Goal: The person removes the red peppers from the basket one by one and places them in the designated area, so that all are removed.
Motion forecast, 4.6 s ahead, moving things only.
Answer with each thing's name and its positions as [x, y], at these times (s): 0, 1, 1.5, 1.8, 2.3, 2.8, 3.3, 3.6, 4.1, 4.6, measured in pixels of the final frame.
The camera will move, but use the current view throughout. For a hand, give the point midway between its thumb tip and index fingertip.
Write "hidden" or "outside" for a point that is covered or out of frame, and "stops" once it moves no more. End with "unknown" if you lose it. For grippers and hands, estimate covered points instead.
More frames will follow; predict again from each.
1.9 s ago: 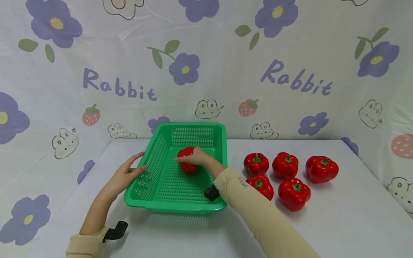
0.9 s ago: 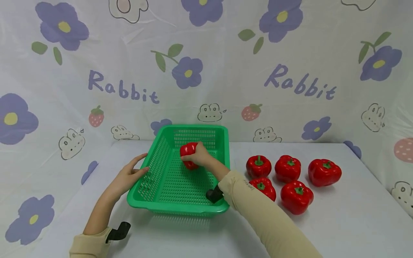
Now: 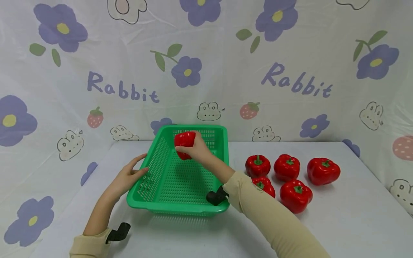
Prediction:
red bell pepper: [186, 145] [208, 136] [231, 139] [254, 143] [299, 159] [335, 180] [334, 198] [332, 202] stops
right hand: [189, 139] [211, 130] [232, 133] [253, 136] [294, 150] [326, 168] [328, 183] [326, 188] [323, 191] [327, 190]

